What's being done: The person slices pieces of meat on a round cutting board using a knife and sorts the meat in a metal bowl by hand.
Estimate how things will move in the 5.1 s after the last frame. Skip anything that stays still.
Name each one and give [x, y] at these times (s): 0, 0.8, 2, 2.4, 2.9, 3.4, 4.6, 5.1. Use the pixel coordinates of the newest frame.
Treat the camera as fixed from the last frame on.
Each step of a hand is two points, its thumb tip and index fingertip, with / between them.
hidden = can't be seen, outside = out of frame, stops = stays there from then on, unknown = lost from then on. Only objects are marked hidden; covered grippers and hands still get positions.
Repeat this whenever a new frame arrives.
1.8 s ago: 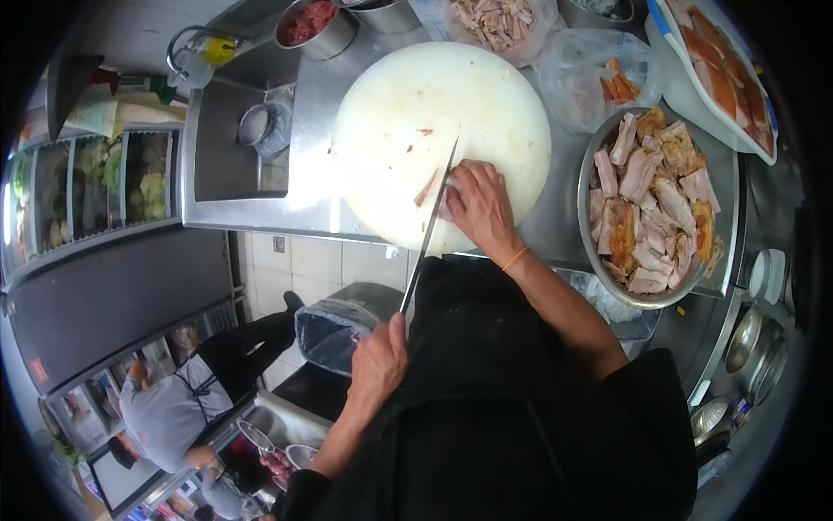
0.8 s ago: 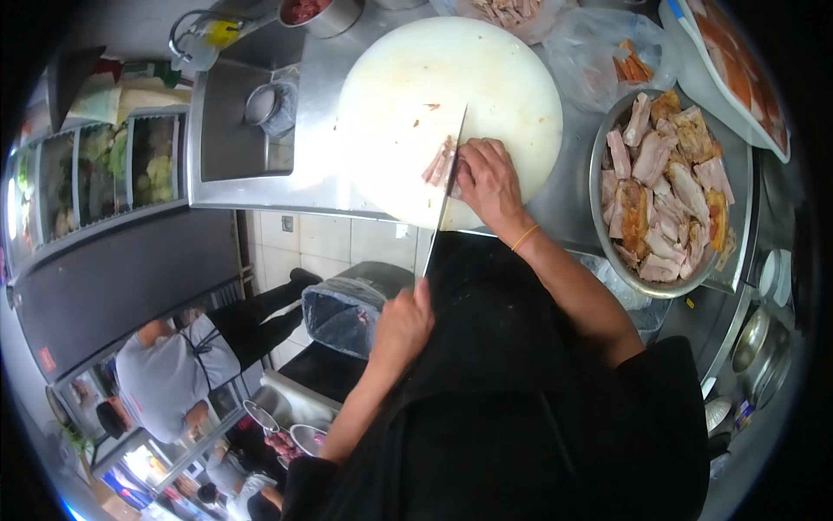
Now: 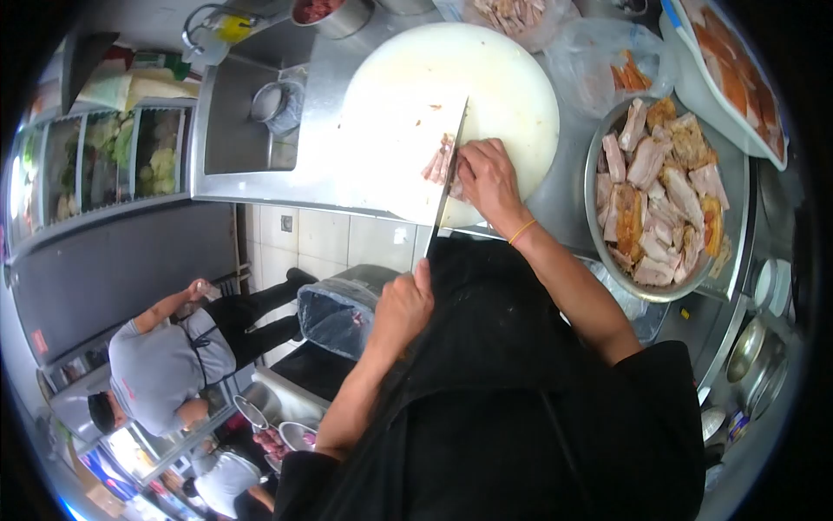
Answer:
large knife with yellow handle: [441, 206] [443, 218] [441, 248] [444, 235] [439, 244] [445, 234] [391, 221] [381, 227]
chunk of cooked pork: [459, 173] [464, 177] [476, 181] [472, 177] [484, 167] [484, 167] [483, 188] [628, 45]
left hand: [420, 264]/[415, 293] [426, 273]/[418, 299] [412, 316]/[406, 338] [418, 298]/[413, 326] [415, 290]/[414, 323] [416, 298]/[408, 326] [378, 281]/[389, 315] [369, 284]/[387, 315]
right hand: [466, 161]/[462, 153] [471, 170]/[465, 157] [481, 171]/[480, 162] [481, 158]/[477, 149] [400, 143]/[396, 108] [449, 81]/[451, 46] [491, 193]/[489, 178] [627, 47]/[636, 44]

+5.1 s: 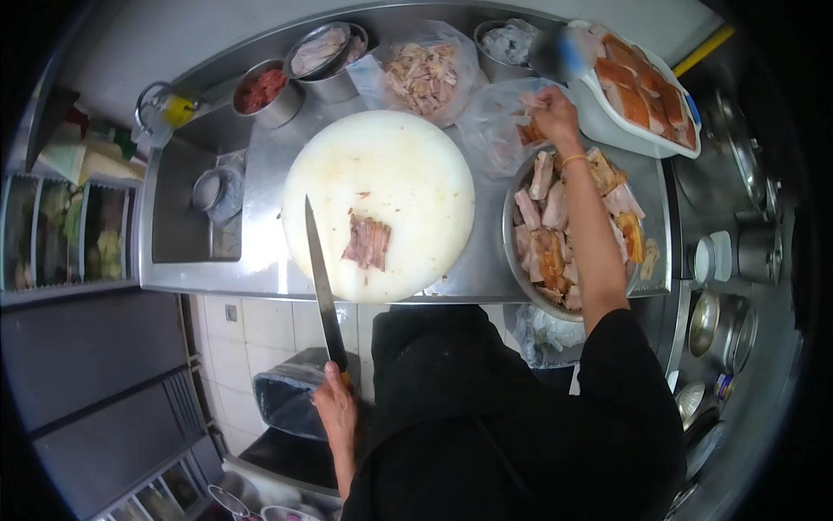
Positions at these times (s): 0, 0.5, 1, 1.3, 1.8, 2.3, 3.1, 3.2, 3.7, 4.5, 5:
large knife with yellow handle: [328, 310] [326, 332] [348, 318] [355, 260] [380, 177] [352, 224] [334, 278] [326, 283] [359, 275] [393, 269] [369, 272]
bunch of sliced pork strips: [367, 242] [360, 242] [344, 234] [366, 170] [405, 65] hidden hidden hidden hidden hidden hidden
flat browned pork piece: [623, 201] [623, 201] [623, 201] [623, 201] [623, 201] [623, 201] [623, 201] [623, 201] [623, 201] [613, 199] [612, 186]
long pale pork piece: [598, 222] [598, 222] [598, 222] [598, 222] [598, 222] [598, 222] [586, 230] [585, 229] [572, 233] stops
left hand: [326, 362]/[347, 389] [313, 366]/[336, 396] [328, 339]/[339, 374] [333, 279]/[342, 321] [354, 202]/[371, 245] [327, 261]/[349, 292] [307, 306]/[326, 340] [302, 313]/[322, 343] [336, 313]/[357, 342] [367, 305]/[385, 343] [346, 308]/[369, 345]
right hand: [530, 103]/[538, 98] [358, 258]/[379, 216] [341, 237]/[340, 222] [365, 176]/[364, 160] [395, 56]/[397, 53] [468, 100]/[473, 86] [586, 242]/[595, 231] [583, 242]/[594, 231] [632, 237]/[645, 235] [610, 200]/[616, 191] [616, 189]/[610, 182]

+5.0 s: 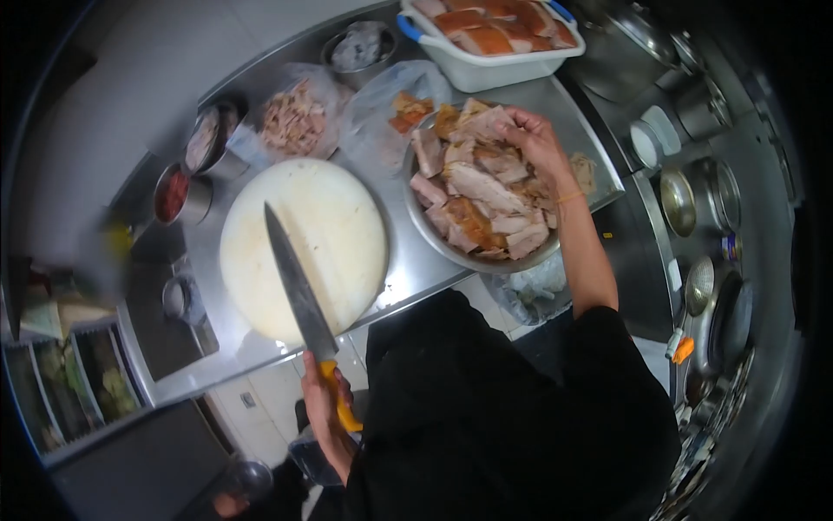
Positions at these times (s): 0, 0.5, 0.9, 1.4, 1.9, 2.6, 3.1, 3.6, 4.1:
large knife with yellow handle: [307, 313] [315, 328] [325, 329] [300, 292] [295, 268] [336, 346] [320, 335] [304, 323] [316, 305]
flat browned pork piece: [488, 125] [344, 270] [340, 274] [336, 271] [337, 272] [335, 270] [331, 274] [333, 269] [333, 264]
left hand: [300, 352]/[337, 375] [317, 375]/[342, 402] [327, 376]/[345, 400] [307, 332]/[347, 358] [301, 304]/[331, 335] [346, 398]/[354, 416] [325, 386]/[337, 407] [299, 369]/[310, 398] [318, 353]/[339, 380]
right hand: [493, 125]/[486, 122] [363, 272]/[347, 256] [357, 282]/[337, 269] [356, 273]/[326, 258] [345, 279]/[331, 266] [341, 280]/[328, 268] [340, 279]/[328, 266] [341, 275]/[331, 258] [341, 273]/[328, 258]

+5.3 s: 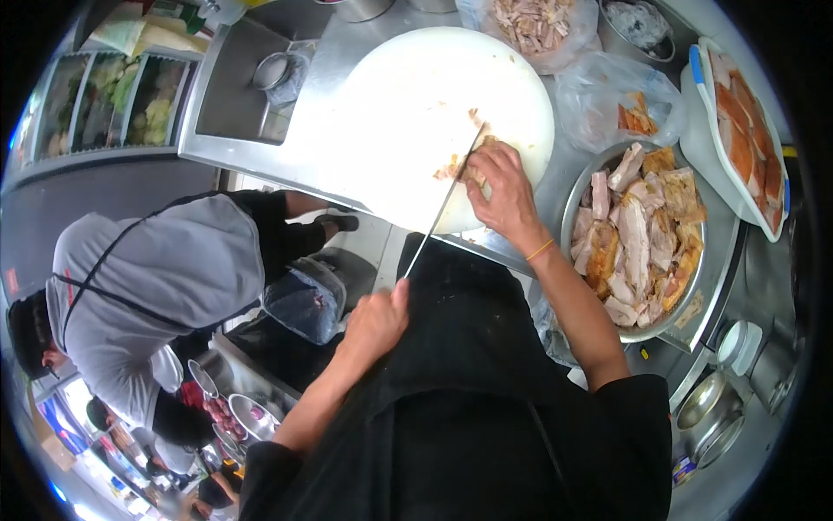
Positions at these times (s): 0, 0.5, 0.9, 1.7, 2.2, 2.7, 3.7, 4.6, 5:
large knife with yellow handle: [428, 232] [424, 249] [436, 219] [434, 245] [446, 225] [452, 209] [386, 236] [429, 119] [399, 159]
flat browned pork piece: [471, 165] [474, 163] [479, 164] [479, 161] [476, 163] [471, 160] [445, 146] outside hidden
left hand: [405, 284]/[391, 304] [397, 302]/[382, 329] [405, 274]/[392, 301] [401, 302]/[390, 330] [413, 278]/[403, 308] [423, 249]/[413, 281] [350, 258]/[343, 301] [384, 143]/[390, 198] [359, 178]/[368, 228]
right hand: [476, 181]/[471, 160] [480, 181]/[480, 158] [490, 177]/[484, 160] [489, 174]/[488, 159] [491, 174]/[491, 169] [491, 172]/[488, 161] [426, 152]/[451, 132] outside [675, 200]/[685, 194]

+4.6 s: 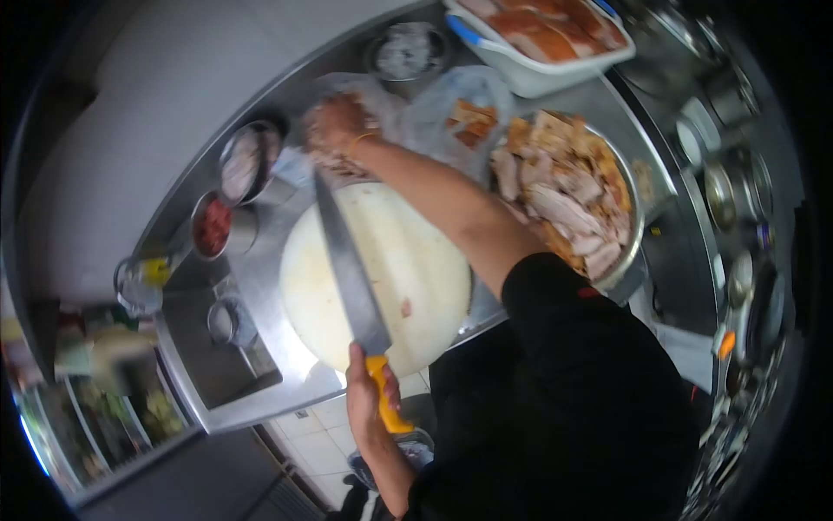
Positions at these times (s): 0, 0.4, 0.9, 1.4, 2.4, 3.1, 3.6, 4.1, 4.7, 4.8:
large knife with yellow handle: [359, 300] [369, 339] [412, 312] [428, 320] [375, 398] [398, 391] [410, 380] [420, 386] [427, 399] [423, 385]
thick browned pork block: hidden hidden [594, 184] [620, 156] [388, 283] [396, 268] [404, 319] stops
left hand: [349, 343]/[387, 371] [357, 375]/[393, 397] [400, 344]/[434, 368] [425, 356]/[459, 374] [385, 430]/[428, 433] [405, 434]/[428, 450] [423, 426]/[438, 441] [445, 434]/[449, 445] [443, 444]/[456, 461] [444, 432]/[454, 449]
right hand: [320, 126]/[323, 114] [552, 147]/[553, 134] [578, 187]/[589, 181] [621, 144]/[615, 140] [386, 282]/[375, 253] [405, 278]/[381, 258] [402, 317]/[396, 311] stops

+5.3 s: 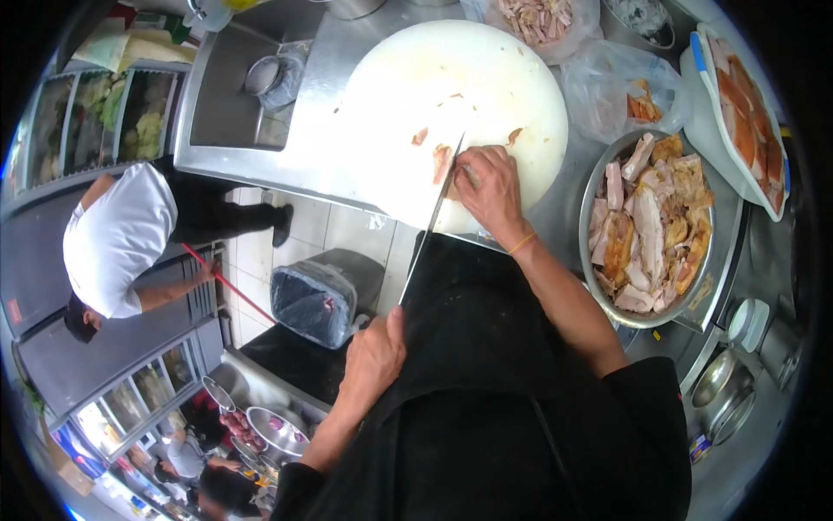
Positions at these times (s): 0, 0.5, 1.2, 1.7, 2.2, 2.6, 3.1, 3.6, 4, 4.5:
large knife with yellow handle: [420, 250] [430, 241] [432, 251] [439, 222] [449, 207] [436, 263] [451, 230] [463, 197] [445, 268] [461, 236]
thick browned pork block: [458, 175] [460, 176] [464, 178] [466, 180] [464, 178] [469, 180] [474, 180] stops
left hand: [397, 307]/[391, 338] [403, 302]/[397, 328] [408, 315]/[400, 340] [415, 279]/[406, 309] [427, 265]/[417, 292] [414, 324]/[402, 349] [427, 288]/[416, 316] [439, 245]/[428, 275] [423, 325]/[412, 348] [436, 295]/[427, 324]
right hand: [462, 170]/[461, 166] [470, 169]/[469, 165] [474, 174]/[473, 167] [479, 174]/[479, 170] [477, 174]/[476, 169] [481, 176]/[482, 169] [488, 179]/[489, 170] [490, 177]/[491, 165] [493, 180]/[495, 171] [494, 182]/[496, 174]

